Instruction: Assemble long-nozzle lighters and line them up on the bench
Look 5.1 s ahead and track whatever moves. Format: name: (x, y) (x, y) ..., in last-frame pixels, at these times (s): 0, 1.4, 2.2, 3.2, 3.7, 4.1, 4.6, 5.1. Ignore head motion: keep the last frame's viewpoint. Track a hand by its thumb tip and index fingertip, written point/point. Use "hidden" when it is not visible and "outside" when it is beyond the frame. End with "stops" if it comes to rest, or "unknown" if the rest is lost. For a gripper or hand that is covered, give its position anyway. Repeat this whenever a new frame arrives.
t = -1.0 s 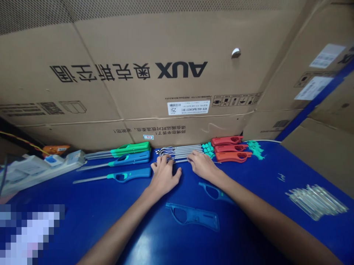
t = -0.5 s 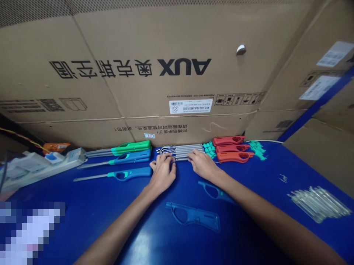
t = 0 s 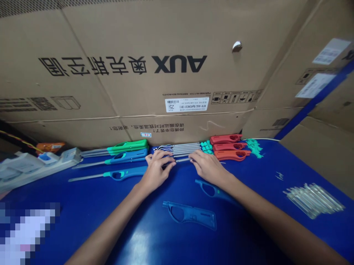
blue lighter shell half: (215, 191) (215, 191) (215, 191) (220, 193) (189, 211) (185, 214) stops
purple-handled screwdriver: hidden hidden (230, 167) (226, 183) (209, 210) (203, 220) (203, 223) (202, 223)
left hand: (174, 163)/(176, 163) (170, 165)/(173, 159) (171, 157)/(169, 162) (179, 187)/(179, 179) (164, 212)/(170, 206) (164, 211)/(171, 201) (164, 210)/(169, 206) (164, 212)/(170, 209)
right hand: (193, 160)/(189, 160) (188, 157)/(187, 158) (220, 166)/(217, 167) (220, 198)/(216, 185) (203, 224)/(199, 212) (193, 227)/(190, 218) (193, 230)/(187, 217) (193, 231)/(188, 220)

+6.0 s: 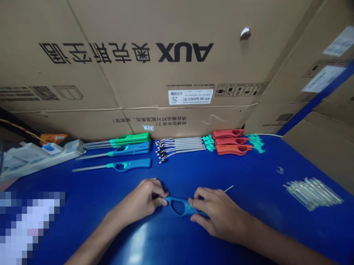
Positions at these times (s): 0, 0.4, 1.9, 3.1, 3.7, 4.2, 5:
blue lighter shell half: (187, 208) (186, 190) (210, 206) (251, 179) (245, 176) (241, 158) (238, 160)
blue lighter shell half: (188, 206) (187, 188) (211, 204) (250, 178) (245, 175) (242, 157) (238, 158)
purple-handled screwdriver: (210, 201) (213, 196) (231, 211) (279, 173) (270, 171) (264, 169) (272, 179)
left hand: (166, 200)/(168, 203) (162, 188)/(166, 188) (197, 174)/(179, 205) (256, 182)/(247, 159) (242, 186)/(240, 176) (233, 164)/(230, 166) (205, 163)/(203, 162)
right hand: (193, 218)/(188, 207) (202, 197)/(200, 194) (219, 207)/(216, 208) (259, 166)/(258, 178) (254, 166)/(256, 170) (262, 167)/(262, 173) (258, 173)/(258, 181)

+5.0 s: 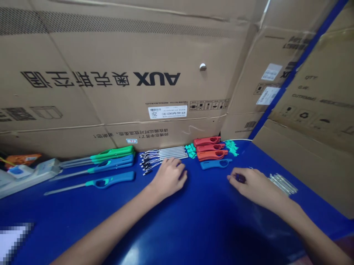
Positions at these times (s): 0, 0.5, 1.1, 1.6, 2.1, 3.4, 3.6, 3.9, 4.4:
purple-handled screwdriver: (240, 178) (228, 177) (211, 176) (194, 172) (194, 175) (185, 186) stops
blue long-nozzle lighter: (101, 183) (101, 181) (115, 199) (153, 209) (150, 209) stops
blue lighter shell half: (114, 179) (115, 178) (129, 193) (168, 207) stops
left hand: (185, 171)/(184, 170) (107, 177)/(107, 177) (114, 204)/(117, 210) (153, 204)/(164, 204) (164, 210)/(166, 199) stops
right hand: (229, 175)/(231, 182) (215, 165)/(219, 167) (201, 179)/(202, 184) (186, 174)/(185, 172) (186, 177)/(186, 177) (184, 190)/(176, 184) (182, 189)/(178, 180) (186, 191)/(180, 178) (186, 194)/(180, 182)

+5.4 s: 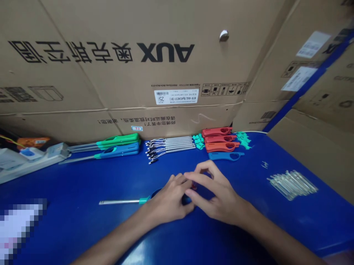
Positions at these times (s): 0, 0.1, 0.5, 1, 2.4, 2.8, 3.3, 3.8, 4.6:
left hand: (193, 203)/(198, 187) (193, 202)/(197, 187) (193, 202)/(196, 190) (193, 202)/(195, 189) (193, 203)/(193, 193) (194, 204)/(195, 189) (195, 203)/(193, 192) unknown
right hand: (195, 188)/(184, 177) (194, 187)/(186, 173) (195, 186)/(185, 175) (197, 185)/(187, 173) (197, 187)/(190, 172) (198, 188)/(191, 174) (196, 188)/(191, 174) (194, 188)/(188, 177) (195, 187)/(190, 179)

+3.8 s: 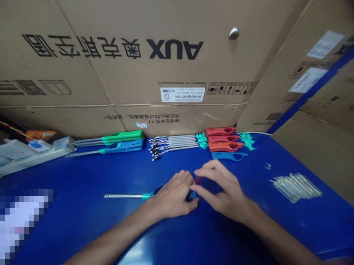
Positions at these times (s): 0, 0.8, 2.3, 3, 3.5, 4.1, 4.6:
purple-handled screwdriver: (199, 180) (200, 179) (201, 176) (201, 173) (208, 173) (227, 168) (214, 187)
right hand: (198, 185)/(193, 174) (199, 184)/(195, 175) (203, 183)/(194, 170) (202, 181)/(197, 165) (209, 181)/(206, 164) (218, 173)/(211, 167) (207, 181)/(204, 187)

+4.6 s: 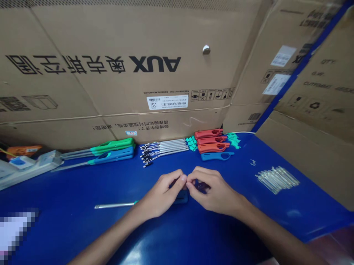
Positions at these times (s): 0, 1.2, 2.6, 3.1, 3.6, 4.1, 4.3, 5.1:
blue long-nozzle lighter: (152, 201) (159, 208) (254, 213) (251, 213) (243, 210) (202, 199) (174, 199) (164, 203)
green nozzle collar: (136, 203) hidden (169, 177) (194, 145) (194, 152) stops
blue lighter shell half: (179, 197) (178, 203) (266, 221) (262, 221) (254, 217) (213, 204) (186, 200) (175, 203)
left hand: (187, 178)/(184, 190) (156, 211)/(160, 205) (171, 179)/(167, 182) (194, 152)/(197, 146) (189, 155)/(193, 155) (182, 179)/(183, 174) (171, 204)/(174, 197) (163, 206)/(166, 203)
right hand: (193, 182)/(191, 187) (188, 212)/(189, 197) (274, 229)/(255, 214) (265, 225)/(253, 215) (259, 224)/(246, 211) (212, 207)/(211, 197) (185, 204)/(185, 194) (173, 202)/(172, 204)

